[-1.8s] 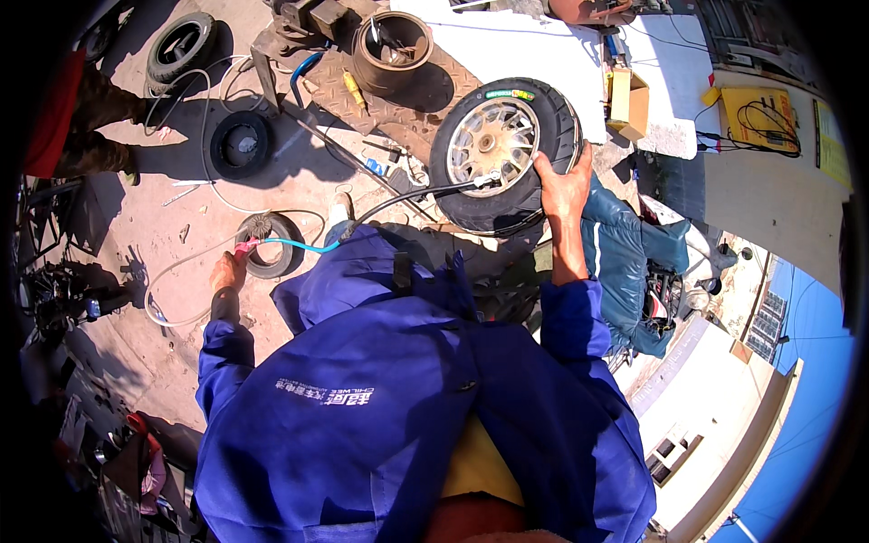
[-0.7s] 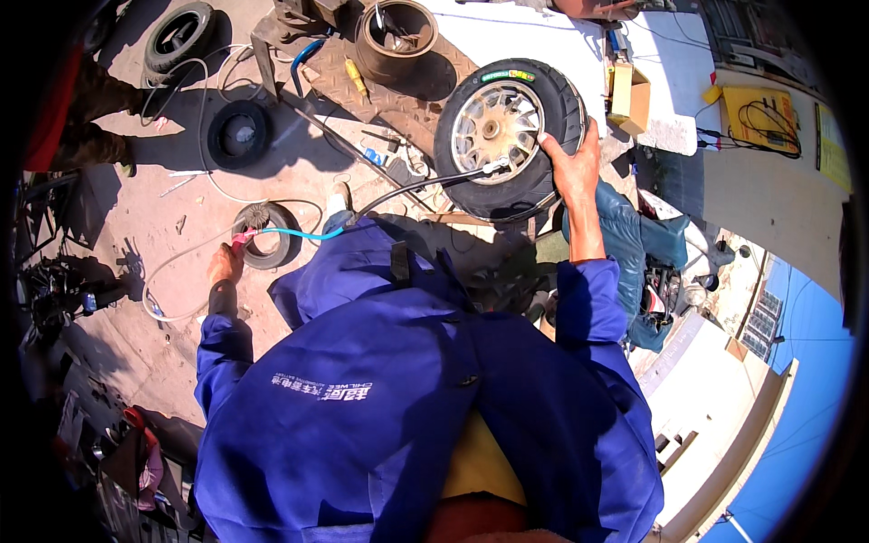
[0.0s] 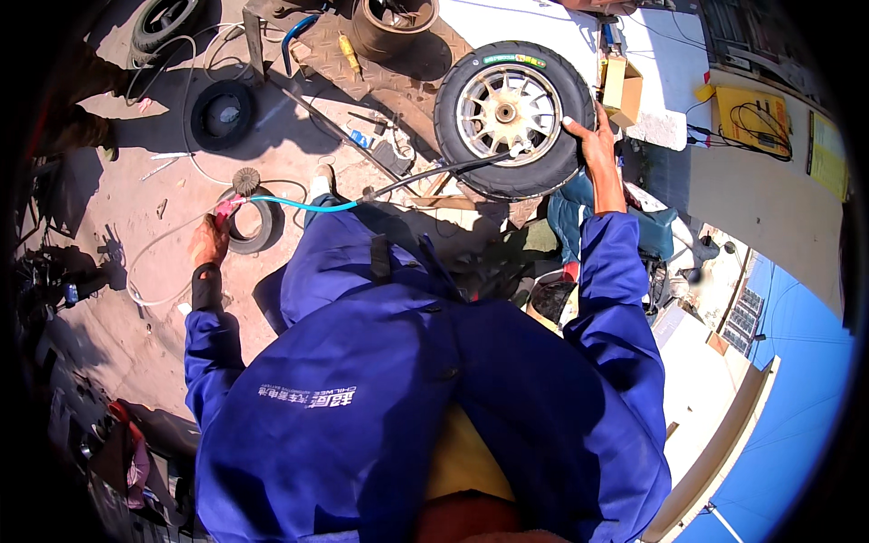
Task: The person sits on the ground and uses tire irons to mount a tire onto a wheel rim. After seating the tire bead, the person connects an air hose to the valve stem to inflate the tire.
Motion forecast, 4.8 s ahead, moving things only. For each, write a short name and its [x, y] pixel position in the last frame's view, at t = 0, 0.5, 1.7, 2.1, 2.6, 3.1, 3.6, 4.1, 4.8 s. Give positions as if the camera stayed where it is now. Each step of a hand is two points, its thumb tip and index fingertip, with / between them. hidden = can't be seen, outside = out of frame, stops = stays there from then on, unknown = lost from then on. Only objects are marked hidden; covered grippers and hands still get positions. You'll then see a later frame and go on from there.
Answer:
black tire on silver wheel rim: [513, 118] [507, 118] [475, 69] [495, 77] [521, 122] [512, 121] [511, 125] stops
pink tire inflator with gauge and air hose: [228, 206] [226, 214] [160, 224] [181, 217] [210, 202] [230, 184] [233, 183] stops
left hand: [225, 221]/[215, 224] [221, 231]/[210, 234] [158, 236]/[139, 238] [181, 228]/[162, 230] [210, 213]/[193, 213] [229, 196]/[213, 198] [231, 194]/[215, 194] stops
right hand: [563, 121]/[594, 103] [550, 117]/[598, 108] [416, 27]/[448, 3] [434, 41]/[484, 16] [529, 124]/[583, 134] [536, 139]/[589, 139] [538, 147]/[589, 141] [541, 149]/[590, 144] [548, 158]/[586, 151]

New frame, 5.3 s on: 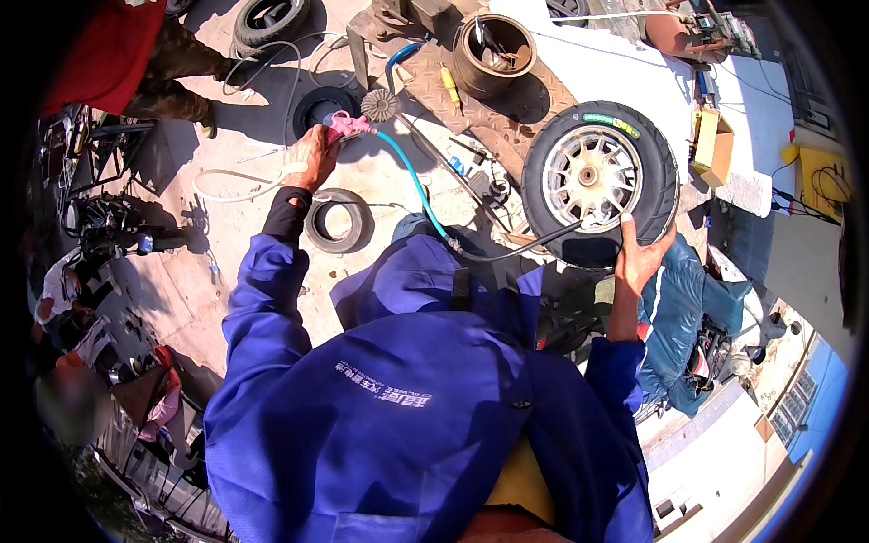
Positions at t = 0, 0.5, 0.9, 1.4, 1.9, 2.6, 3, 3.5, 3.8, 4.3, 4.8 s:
black tire on silver wheel rim: [597, 181] [598, 182] [599, 186] [599, 187] [599, 182] [601, 180] [597, 161] [594, 156] [594, 161] [579, 177] [584, 174]
pink tire inflator with gauge and air hose: [348, 125] [396, 9] outside hidden hidden hidden outside stops
left hand: [338, 144]/[326, 131] [383, 30]/[370, 16] outside outside outside [476, 39]/[491, 25] [546, 198]/[528, 191] [515, 201]/[511, 184] [525, 181]/[513, 182] [538, 208]/[526, 197] [508, 224]/[513, 212]
right hand: [627, 216]/[670, 216] [625, 217]/[669, 213] [617, 221]/[664, 222] [617, 220]/[666, 223] [617, 218]/[668, 222] [610, 211]/[670, 219] [568, 191]/[643, 193] [546, 180]/[625, 179] [552, 184]/[627, 186] [560, 203]/[626, 195] [597, 191]/[657, 174]

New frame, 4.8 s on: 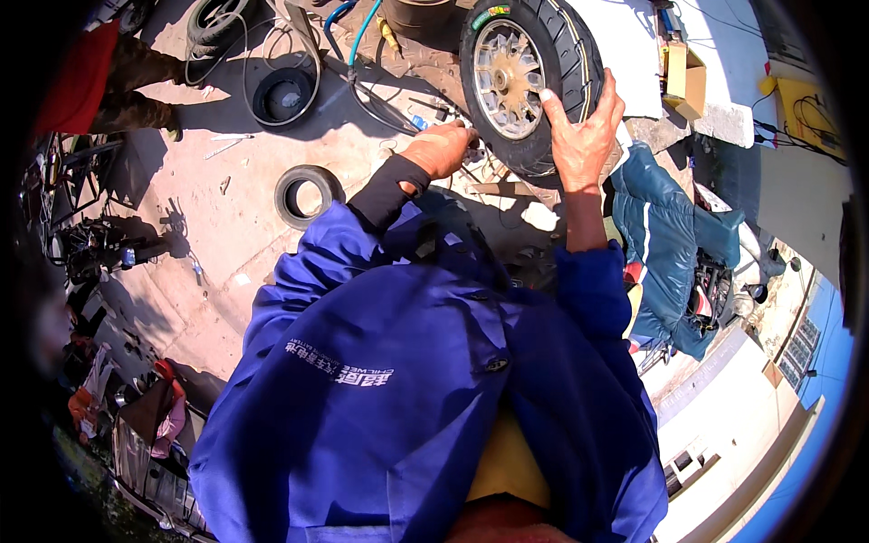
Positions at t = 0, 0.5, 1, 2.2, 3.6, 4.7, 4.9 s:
black tire on silver wheel rim: [527, 81] [536, 115] [518, 88] [516, 90] [531, 94] [529, 137] [475, 156]
left hand: [462, 155]/[467, 143] [467, 102]/[522, 47] [477, 107]/[464, 38] [508, 100]/[454, 35] [519, 123]/[488, 54] [521, 169]/[514, 101] [466, 196]/[435, 148]
right hand: [543, 96]/[608, 71] [544, 160]/[585, 116] [593, 155]/[598, 153] [533, 86]/[543, 78] [537, 99]/[534, 77] [567, 139]/[555, 82] [547, 158]/[525, 111]

